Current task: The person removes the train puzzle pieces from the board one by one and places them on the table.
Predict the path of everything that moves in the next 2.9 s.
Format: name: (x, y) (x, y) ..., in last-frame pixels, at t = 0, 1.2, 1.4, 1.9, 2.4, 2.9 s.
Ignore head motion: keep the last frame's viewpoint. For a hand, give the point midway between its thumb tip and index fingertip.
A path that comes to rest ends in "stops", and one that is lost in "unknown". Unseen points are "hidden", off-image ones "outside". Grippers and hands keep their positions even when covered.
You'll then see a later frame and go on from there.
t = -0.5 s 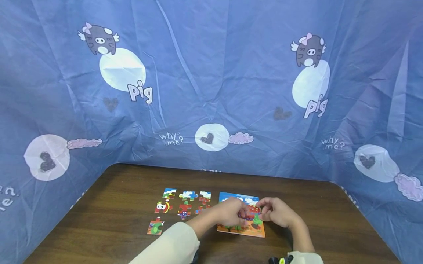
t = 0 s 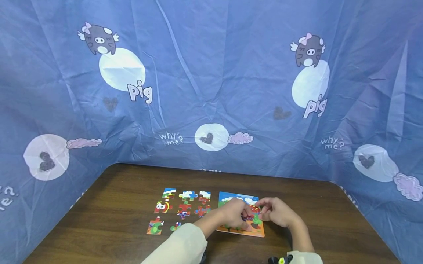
orange corner puzzle piece with cactus: (255, 224) (252, 219) (250, 218) (243, 216) (222, 213) (205, 223)
left hand: (247, 219) (242, 214) (241, 212) (235, 207) (215, 204) (200, 213)

